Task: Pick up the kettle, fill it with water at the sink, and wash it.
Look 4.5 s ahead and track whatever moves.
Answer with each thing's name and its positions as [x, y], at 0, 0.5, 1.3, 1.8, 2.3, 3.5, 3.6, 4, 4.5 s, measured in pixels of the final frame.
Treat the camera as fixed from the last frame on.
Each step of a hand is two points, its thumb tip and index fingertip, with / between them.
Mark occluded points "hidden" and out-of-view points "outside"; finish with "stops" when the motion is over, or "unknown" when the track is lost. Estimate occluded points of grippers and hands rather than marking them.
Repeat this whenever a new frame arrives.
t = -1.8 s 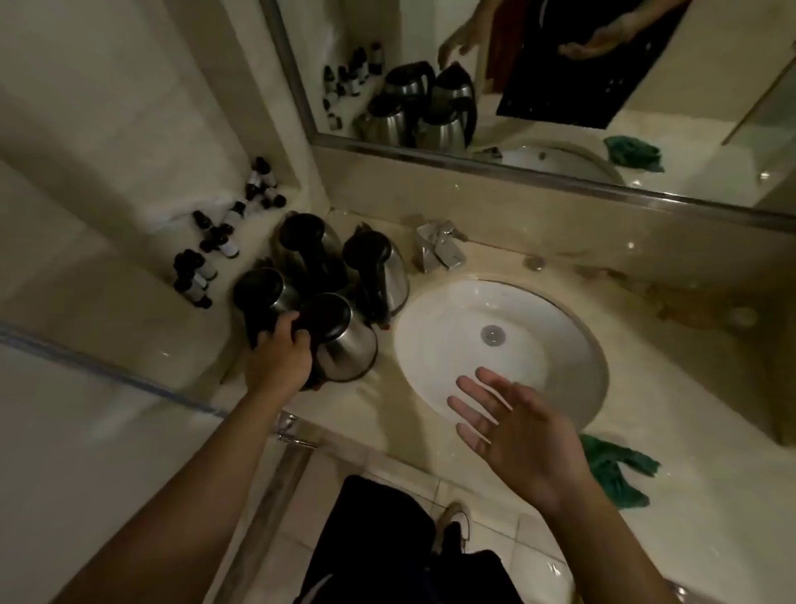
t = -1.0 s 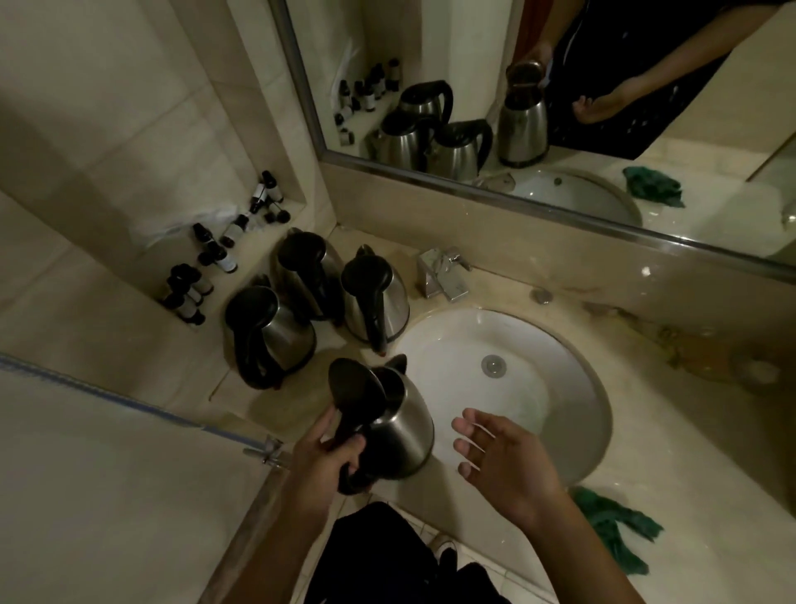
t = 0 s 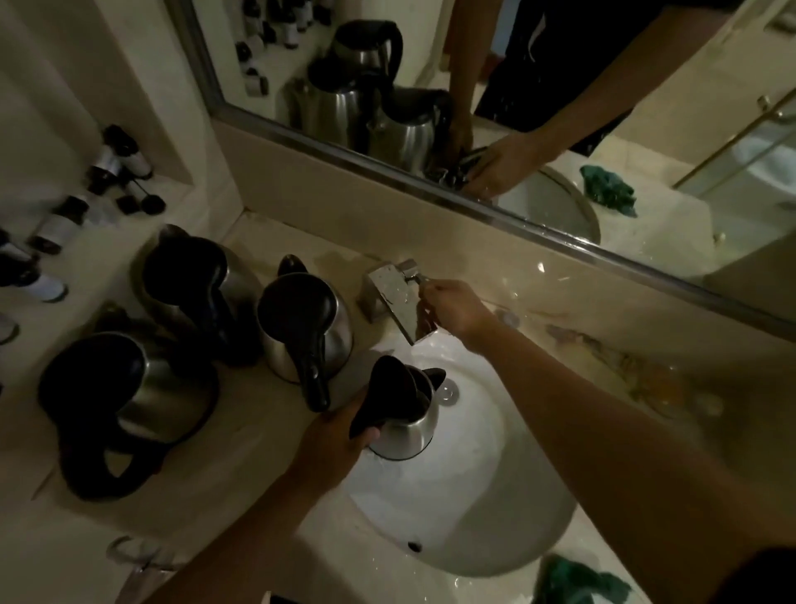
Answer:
steel electric kettle with black lid and handle: [400, 408] [395, 386] [389, 379] [397, 380] stops
left hand: [380, 425]/[376, 383] [376, 415]/[358, 382] [379, 413]/[366, 384] [381, 416]/[368, 403] [376, 413]/[363, 398] [375, 414]/[359, 399] [376, 413]/[360, 400] [373, 412]/[356, 390] [376, 414]/[361, 382]
right hand: [427, 296]/[422, 312] [400, 438]/[436, 366] [385, 395]/[420, 359] [395, 399]/[426, 362] [399, 399]/[431, 368] [398, 396]/[428, 366] stops

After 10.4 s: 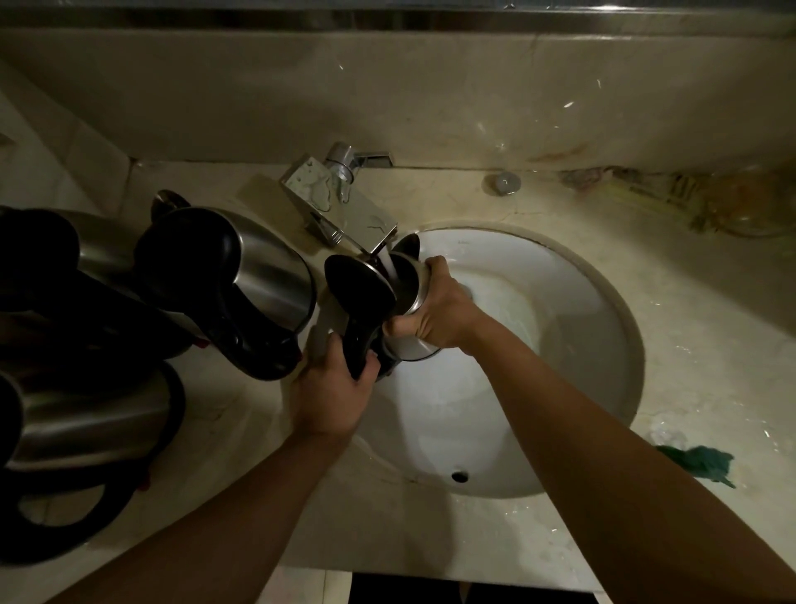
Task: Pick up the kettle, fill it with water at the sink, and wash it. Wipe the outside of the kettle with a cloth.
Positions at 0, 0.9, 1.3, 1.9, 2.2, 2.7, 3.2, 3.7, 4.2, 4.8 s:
steel electric kettle with black lid and handle: [382, 301] [398, 314] [414, 328] [412, 345] [418, 336] [419, 344] [432, 347] [358, 401] [365, 396] [361, 414]
green cloth: [698, 465] [698, 465] [698, 465] [698, 465] [698, 465] [698, 465] [647, 538] [601, 570] [495, 475] [360, 430]
left hand: [371, 356]/[343, 347] [369, 367]/[344, 350] [367, 363]/[350, 352] [373, 368]/[361, 368] [376, 376]/[362, 369] [376, 378]/[363, 376] [418, 371]/[408, 360] [344, 433]/[335, 396] [363, 438]/[357, 428] [360, 454]/[353, 406]
right hand: [380, 324]/[417, 271] [414, 346]/[428, 305] [375, 189]/[374, 188] [394, 236]/[393, 212] [429, 394]/[431, 316] [493, 389]/[519, 324] [649, 519]/[650, 511] [606, 434]/[544, 410] [501, 372]/[515, 385] [391, 379]/[411, 329]

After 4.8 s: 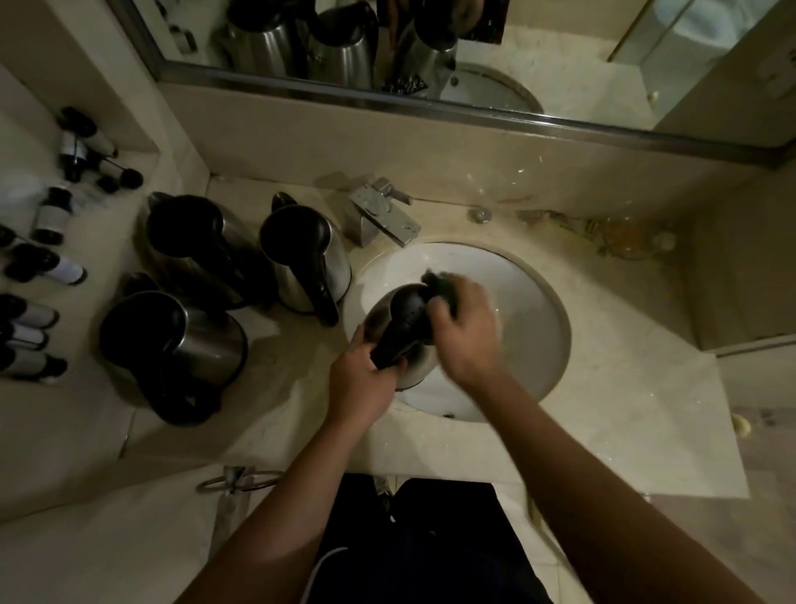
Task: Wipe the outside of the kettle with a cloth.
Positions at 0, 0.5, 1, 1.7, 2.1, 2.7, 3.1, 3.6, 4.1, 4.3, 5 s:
steel electric kettle with black lid and handle: [403, 334] [404, 334] [410, 304] [422, 280] [411, 279] [416, 271] [406, 268] [416, 263] [408, 266] [409, 256] [414, 248]
green cloth: [439, 290] [397, 318] [425, 288] [479, 253] [478, 277] [481, 277] [470, 280] [476, 277] [471, 255] [457, 226] [454, 225]
left hand: [403, 356]/[397, 330] [390, 354]/[388, 328] [418, 320]/[418, 318] [420, 302]/[439, 297] [400, 311]/[403, 305] [404, 302]/[420, 283] [400, 295]/[409, 277] [405, 297]/[432, 293] [401, 291]/[397, 275] [402, 286]/[425, 272] [402, 263]/[412, 250]
right hand: [431, 301]/[438, 280] [399, 349]/[383, 316] [423, 334]/[432, 286] [427, 303]/[436, 250] [444, 309]/[452, 261] [488, 276]/[483, 251] [448, 301]/[459, 255] [453, 298]/[465, 253] [468, 254]/[472, 211] [416, 274]/[424, 221] [423, 252]/[446, 196]

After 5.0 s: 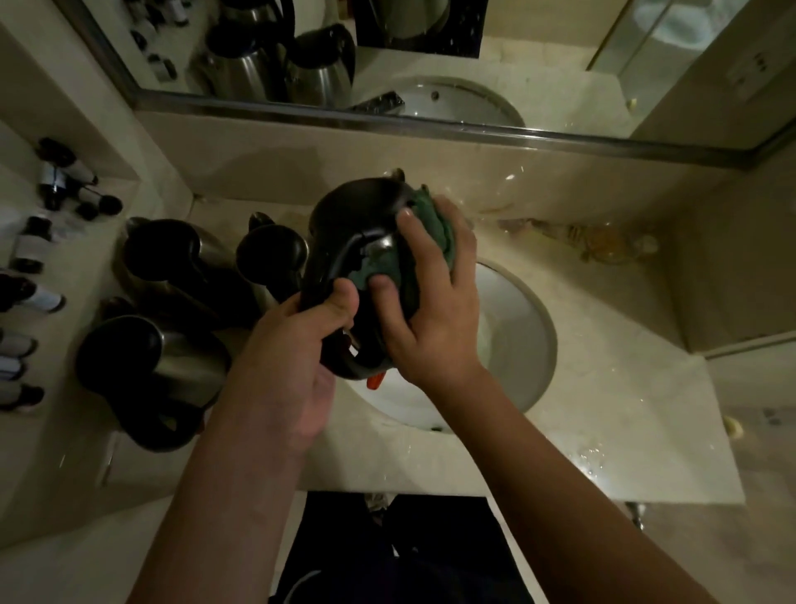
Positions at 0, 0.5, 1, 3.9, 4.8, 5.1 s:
steel electric kettle with black lid and handle: [368, 268] [377, 289] [368, 280] [424, 257] [413, 272] [404, 239]
green cloth: [412, 243] [465, 256] [424, 228] [562, 192] [459, 326] [439, 351]
left hand: [354, 284]/[369, 269] [374, 309]/[381, 292] [364, 302]/[370, 304] [364, 271]/[330, 250] [345, 264]/[314, 303] [338, 239]/[302, 269]
right hand: [384, 270]/[405, 214] [440, 261]/[436, 218] [406, 242]/[413, 193] [572, 202]/[523, 173] unknown

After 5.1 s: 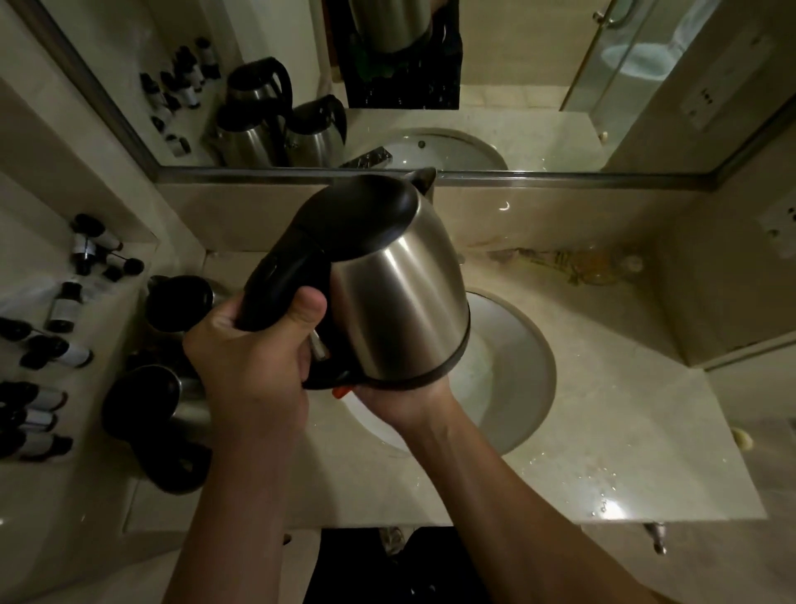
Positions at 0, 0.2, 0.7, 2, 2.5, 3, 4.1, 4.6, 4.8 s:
steel electric kettle with black lid and handle: [379, 284] [376, 286] [382, 289] [417, 312] [412, 324] [409, 280] [508, 308] [627, 333] [638, 336]
green cloth: [428, 378] [420, 392] [476, 321] [510, 252] [458, 340] [418, 408] [554, 333] [639, 377] [655, 380]
left hand: [323, 289]/[297, 314] [331, 287]/[303, 317] [348, 312]/[330, 363] [377, 334]/[359, 384] [343, 337]/[307, 383] [324, 292]/[295, 361] [484, 327]/[486, 341] [615, 352]/[611, 346] [618, 365]/[624, 363]
right hand: [400, 313]/[357, 312] [396, 348]/[354, 343] [482, 274]/[452, 287] [505, 215]/[458, 211] unknown

